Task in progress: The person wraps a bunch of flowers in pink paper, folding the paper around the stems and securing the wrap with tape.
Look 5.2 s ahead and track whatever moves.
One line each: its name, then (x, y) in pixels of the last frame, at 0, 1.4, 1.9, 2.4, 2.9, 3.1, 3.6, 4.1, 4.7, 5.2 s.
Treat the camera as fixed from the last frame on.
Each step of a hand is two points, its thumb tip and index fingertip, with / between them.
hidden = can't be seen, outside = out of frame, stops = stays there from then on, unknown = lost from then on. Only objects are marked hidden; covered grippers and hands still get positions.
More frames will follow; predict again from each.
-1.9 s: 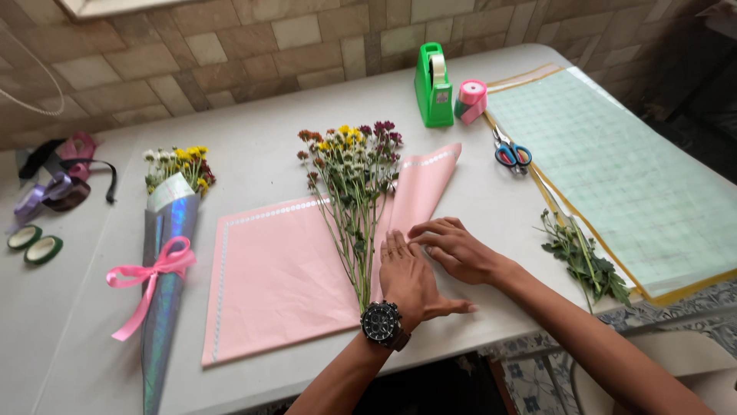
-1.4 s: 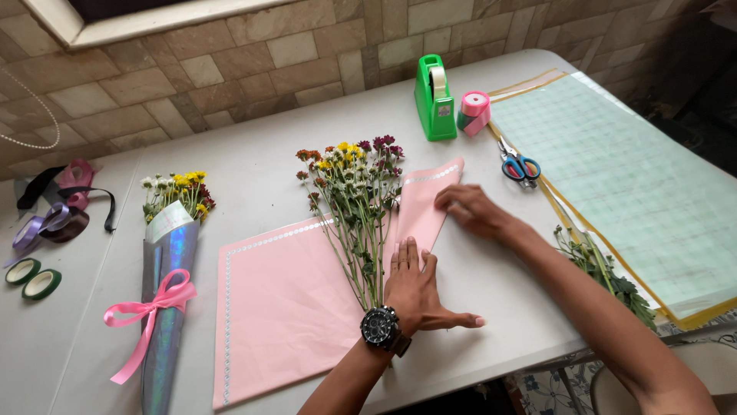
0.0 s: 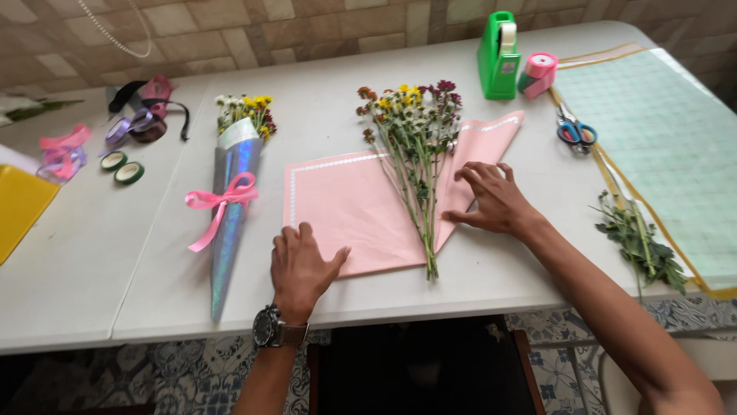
pink wrapping paper: (382, 213) (371, 206) (376, 202) (378, 204) (377, 205) (376, 202) (373, 201) (376, 204) (379, 198) (383, 197)
left hand: (350, 249)/(314, 233) (316, 227)/(314, 225) (350, 229)/(343, 206) (412, 291)/(402, 250) (356, 254)/(358, 240) (338, 239)/(344, 228) (311, 230)/(314, 211) (313, 235)/(288, 194) (315, 218)/(320, 215) (336, 192)/(336, 187)
right hand: (445, 220)/(455, 181) (394, 259)/(410, 247) (402, 254)/(410, 254) (407, 250)/(407, 238) (401, 256)/(404, 239) (397, 254)/(400, 239) (396, 250)/(397, 237) (387, 263)/(392, 245) (388, 253)/(392, 243) (397, 245)/(404, 248)

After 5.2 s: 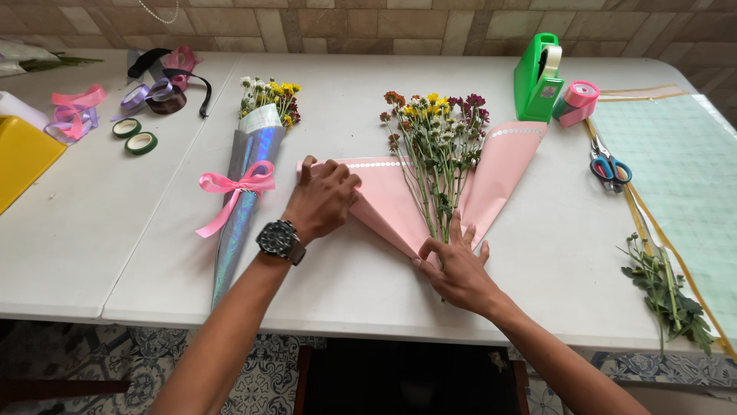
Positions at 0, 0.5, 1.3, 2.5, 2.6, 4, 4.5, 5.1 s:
left hand: (357, 194)/(357, 189) (400, 248)/(396, 227) (420, 285)/(422, 238) (424, 293)/(442, 268) (423, 293)/(442, 267) (342, 187)/(333, 165) (330, 174)/(314, 152) (412, 225)/(382, 214)
right hand: (415, 260)/(421, 263) (419, 256)/(425, 261) (427, 264)/(423, 260) (450, 276)/(424, 240) (448, 276)/(423, 240) (429, 274)/(423, 259) (424, 274)/(418, 254) (423, 274)/(423, 248)

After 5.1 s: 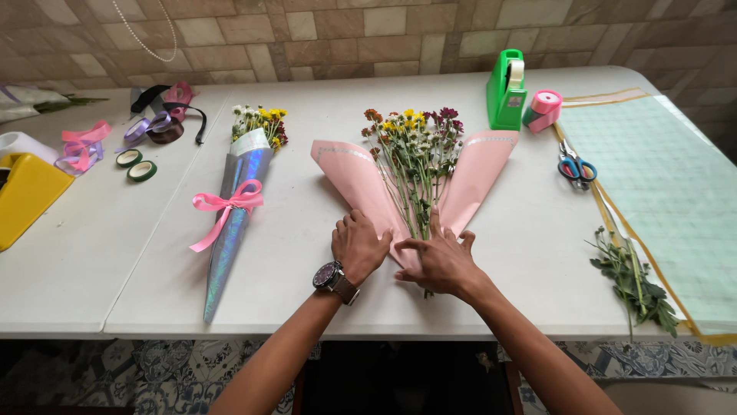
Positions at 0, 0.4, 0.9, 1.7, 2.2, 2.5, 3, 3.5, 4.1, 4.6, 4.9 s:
pink wrapping paper: (386, 205) (388, 203) (459, 194) (444, 185) (445, 188) (448, 191) (448, 193) (443, 194) (434, 188) (432, 184) (423, 177)
bunch of orange, yellow, white and purple flowers: (417, 165) (417, 165) (417, 165) (417, 125) (421, 130) (426, 132) (426, 132) (425, 133) (412, 131) (407, 130) (431, 119)
left hand: (391, 233)/(364, 224) (398, 232)/(376, 213) (416, 224)/(420, 207) (434, 234)/(437, 222) (442, 250)/(446, 219) (445, 257)/(448, 223) (444, 256)/(445, 227) (448, 249)/(439, 237) (443, 248)/(439, 235) (441, 247)/(443, 234) (438, 249)/(438, 238)
right hand: (401, 277)/(401, 253) (409, 267)/(412, 232) (439, 239)/(438, 227) (444, 241)/(438, 227) (448, 239)/(450, 224) (453, 234)/(455, 220) (459, 222)/(496, 198) (451, 222)/(462, 217) (445, 218)/(449, 209) (432, 199)/(447, 191) (433, 201)/(425, 197)

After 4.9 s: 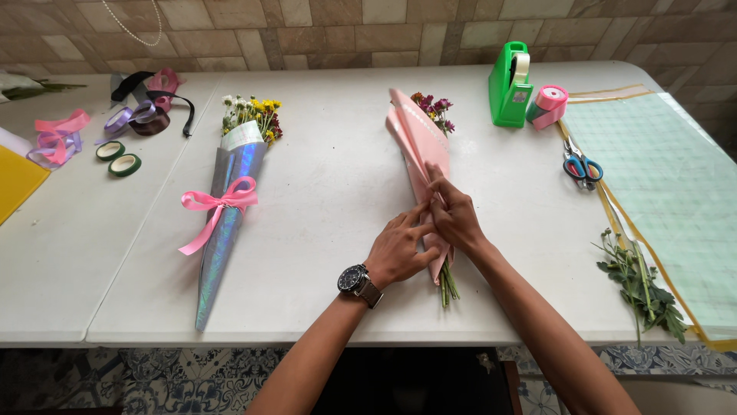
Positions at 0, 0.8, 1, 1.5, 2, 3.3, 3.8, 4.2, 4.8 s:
pink wrapping paper: (425, 175) (423, 173) (424, 173) (434, 191) (438, 190) (427, 177) (428, 179) (433, 191) (433, 186)
bunch of orange, yellow, white and purple flowers: (432, 113) (419, 119) (419, 119) (421, 126) (422, 125) (418, 121) (415, 122) stops
left hand: (440, 251)/(439, 239) (442, 247)/(445, 228) (443, 251)/(444, 224) (448, 251)/(447, 218) (451, 253)/(447, 203) (454, 255)/(417, 205) (458, 253)/(429, 182) (459, 256)/(426, 193) (456, 258)/(422, 195)
right hand: (434, 201)/(427, 197) (427, 204)/(415, 180) (427, 205)/(416, 181) (449, 200)/(471, 155) (468, 198)/(479, 158) (419, 212)/(431, 165) (440, 225)/(455, 165) (457, 211)/(483, 164) (422, 226)/(451, 195)

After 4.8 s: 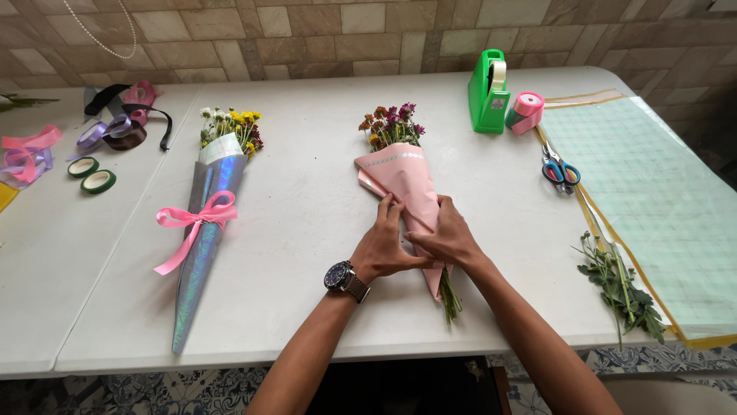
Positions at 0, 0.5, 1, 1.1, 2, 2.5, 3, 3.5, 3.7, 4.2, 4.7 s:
pink wrapping paper: (416, 194) (419, 189) (407, 173) (403, 174) (361, 175) (357, 177) (357, 174) (366, 163) (367, 162) (357, 164) (363, 159)
bunch of orange, yellow, white and purple flowers: (391, 129) (392, 114) (381, 105) (376, 108) (316, 118) (309, 124) (313, 120) (328, 104) (317, 98) (294, 97) (297, 81)
left hand: (440, 265)/(405, 203) (420, 207)/(404, 186) (439, 176)/(384, 175) (441, 185)/(385, 181) (387, 177)/(346, 182) (383, 176)/(339, 186) (383, 168)/(351, 186) (390, 164)/(388, 167) (382, 164)/(391, 160) (389, 164)/(382, 168) (382, 160)/(395, 161)
right hand: (406, 234)/(434, 202) (419, 229)/(429, 196) (413, 226)/(418, 183) (411, 229)/(418, 184) (412, 231)/(412, 230) (406, 231)/(414, 219) (397, 250)/(409, 228) (412, 230)/(418, 222) (410, 228)/(419, 218) (403, 235)/(415, 211) (420, 213)/(410, 200)

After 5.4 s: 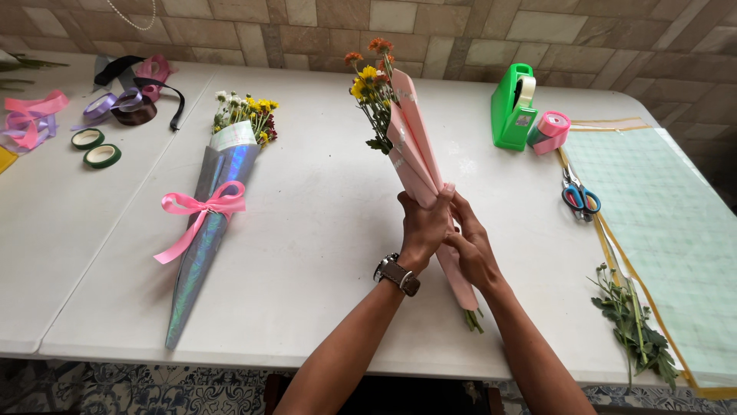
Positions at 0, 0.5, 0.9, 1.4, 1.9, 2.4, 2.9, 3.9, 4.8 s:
pink wrapping paper: (424, 179) (438, 182) (435, 186) (438, 199) (439, 201) (451, 202) (453, 203) (450, 200) (445, 194)
bunch of orange, yellow, white and purple flowers: (374, 98) (399, 103) (412, 92) (437, 108) (440, 110) (447, 116) (450, 121) (472, 117) (448, 101)
left hand: (452, 185)/(417, 193) (445, 181)/(418, 179) (439, 185)/(424, 179) (439, 198)/(436, 195) (439, 201)/(430, 199) (459, 207)/(447, 190) (468, 224)/(444, 187) (466, 208)/(455, 195) (459, 206)/(440, 195)
right hand: (444, 236)/(443, 181) (449, 232)/(455, 185) (444, 233)/(449, 187) (445, 224)/(441, 199) (446, 226)/(439, 202) (458, 208)/(458, 195) (466, 205)/(469, 190) (450, 229)/(452, 189) (459, 193)/(454, 183)

